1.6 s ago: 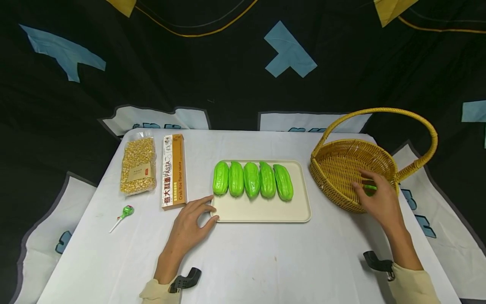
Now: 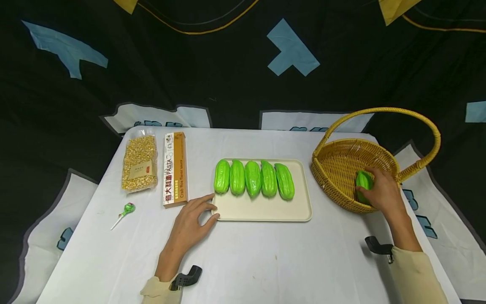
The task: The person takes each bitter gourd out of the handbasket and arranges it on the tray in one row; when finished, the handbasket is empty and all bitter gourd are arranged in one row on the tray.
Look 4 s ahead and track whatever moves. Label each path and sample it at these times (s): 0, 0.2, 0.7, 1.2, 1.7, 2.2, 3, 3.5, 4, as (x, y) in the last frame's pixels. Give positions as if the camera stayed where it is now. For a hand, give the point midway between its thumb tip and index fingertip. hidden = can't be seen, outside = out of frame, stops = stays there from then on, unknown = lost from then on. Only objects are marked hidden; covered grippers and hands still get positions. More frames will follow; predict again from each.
green bitter gourd: (364, 186) (363, 186) (363, 183) (367, 180) (365, 177) (357, 176) (339, 177) (325, 179) (314, 181)
right hand: (355, 178) (354, 179) (355, 177) (359, 173) (359, 171) (351, 171) (334, 173) (321, 175) (310, 177)

